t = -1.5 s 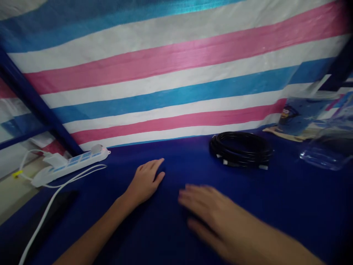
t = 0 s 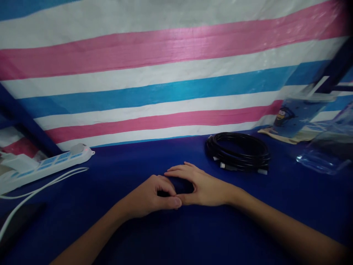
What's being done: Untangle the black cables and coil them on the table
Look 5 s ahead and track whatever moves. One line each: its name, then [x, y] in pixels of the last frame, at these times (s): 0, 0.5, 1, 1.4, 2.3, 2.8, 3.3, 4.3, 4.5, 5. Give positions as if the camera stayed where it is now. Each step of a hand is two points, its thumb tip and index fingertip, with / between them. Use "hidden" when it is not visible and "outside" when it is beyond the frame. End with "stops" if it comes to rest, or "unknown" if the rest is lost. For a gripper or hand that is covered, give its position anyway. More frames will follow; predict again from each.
tangled bundle of black cables: [237, 152] [235, 150] [173, 162] [132, 157] [162, 183] [164, 180] [120, 158] [88, 223] stops
black HDMI cable: hidden hidden hidden [202, 142] [218, 156] [222, 172] [236, 151] [227, 189] [232, 196] [246, 204]
left hand: [182, 202]/[177, 210] [173, 184]/[179, 188] [167, 139]/[180, 143] [139, 139]/[143, 144] [175, 184]/[168, 174] [174, 175]/[175, 164] [105, 141]/[106, 135] [202, 150]/[199, 151] [221, 167]/[205, 149] [179, 151]/[174, 149]
right hand: [174, 204]/[164, 175] [208, 158]/[215, 147] [175, 151]/[175, 159] [205, 131]/[209, 148] [199, 160]/[206, 161] [184, 164]/[182, 149] [235, 122]/[232, 119] [227, 183]/[215, 181] [241, 196]/[234, 199] unknown

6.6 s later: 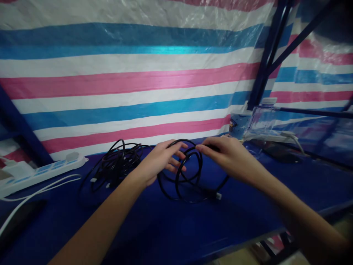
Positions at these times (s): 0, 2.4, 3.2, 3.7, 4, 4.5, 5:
black HDMI cable: [188, 171] [190, 175] [185, 146] [183, 164] [192, 169] [182, 168] [197, 175]
left hand: [183, 144]/[186, 148] [133, 163]/[136, 148] [131, 113]/[136, 112] [125, 130]/[128, 128] [181, 155]/[182, 151] [188, 142]/[187, 149] [186, 157]/[188, 164]
right hand: [197, 146]/[204, 156] [242, 155]/[236, 150] [267, 134]/[262, 136] unknown

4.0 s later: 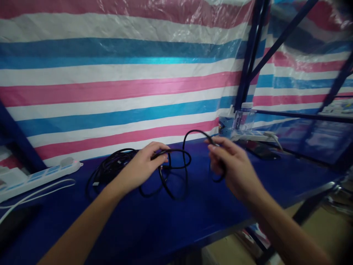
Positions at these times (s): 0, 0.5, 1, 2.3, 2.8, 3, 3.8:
black HDMI cable: [178, 166] [170, 165] [182, 172] [179, 175] [180, 165] [175, 181] [173, 192]
left hand: [168, 154]/[169, 150] [174, 142]/[174, 149] [170, 154]/[173, 161] [152, 153]/[161, 159] [173, 165]/[166, 172] [168, 180]/[160, 191] [169, 171]/[166, 176]
right hand: [210, 147]/[208, 145] [167, 194]/[162, 177] [208, 163]/[203, 160] [191, 165]/[192, 162] [193, 158]/[191, 156] [186, 174]/[183, 177] [187, 174]/[175, 171]

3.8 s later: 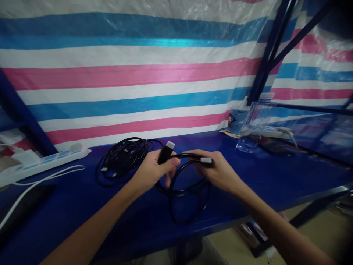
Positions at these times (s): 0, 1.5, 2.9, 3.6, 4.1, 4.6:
tangled bundle of black cables: [122, 160] [122, 160] [139, 137] [122, 148] [79, 138] [85, 149]
black HDMI cable: [185, 180] [189, 165] [181, 163] stops
black HDMI cable: hidden hidden hidden hidden [119, 148] [152, 130]
left hand: [182, 159]/[178, 164] [177, 158]/[172, 160] [139, 142]/[138, 142] [137, 167]/[137, 151] [85, 132]/[80, 132] [78, 134]/[69, 127]
right hand: [198, 164]/[185, 160] [193, 159]/[200, 162] [168, 155]/[165, 146] [154, 153]/[146, 145] [132, 135]/[150, 137] [180, 37]/[183, 69]

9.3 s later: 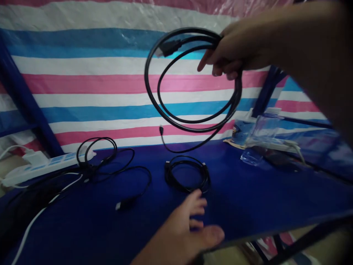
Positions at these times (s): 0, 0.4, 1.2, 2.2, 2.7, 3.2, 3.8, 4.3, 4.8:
black HDMI cable: [193, 85] [190, 160] [185, 193] [191, 217] outside [192, 200] [193, 210] [183, 194] [184, 199]
left hand: [213, 225]/[199, 188] [179, 164]/[176, 153] [173, 193]/[167, 183] [187, 195]/[184, 190] [189, 202]/[176, 229] [179, 184]/[179, 184] [172, 190]/[171, 189] [171, 185]/[169, 183] [174, 193]/[172, 193]
right hand: [211, 58]/[198, 68] [214, 141]/[204, 138] [201, 185]/[195, 178] [202, 212]/[186, 171] [207, 226]/[187, 217] [207, 187]/[193, 173] [207, 206]/[202, 201] [200, 188]/[197, 183] [199, 186]/[199, 191]

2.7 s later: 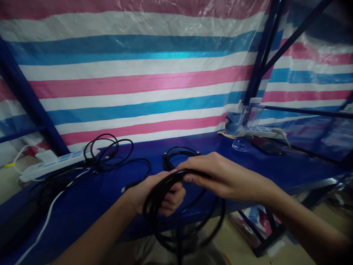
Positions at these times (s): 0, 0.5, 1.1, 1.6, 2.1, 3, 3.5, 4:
black HDMI cable: [184, 208] [181, 170] [182, 178] [176, 172] [176, 172] [177, 177] [179, 181] [180, 174]
left hand: [177, 169]/[169, 190] [170, 159]/[171, 161] [165, 165]/[165, 166] [166, 164]/[165, 164] [167, 168]/[166, 169] [165, 170]/[166, 174] [171, 175]/[170, 180] [168, 176]/[169, 171]
right hand: [187, 179]/[175, 178] [192, 159]/[181, 150] [192, 173]/[190, 172] [190, 166]/[189, 164] [187, 162]/[189, 167] [197, 173]/[200, 157] [204, 175]/[195, 161] [196, 168]/[197, 175]

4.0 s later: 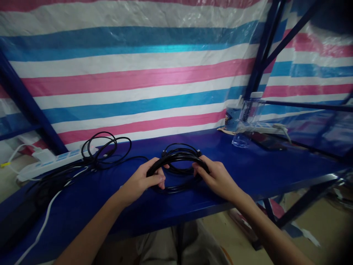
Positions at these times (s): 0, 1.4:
black HDMI cable: [178, 172] [183, 162]
left hand: [165, 174]/[167, 168] [171, 151]/[166, 150]
right hand: [195, 165]/[196, 172] [187, 151]/[190, 148]

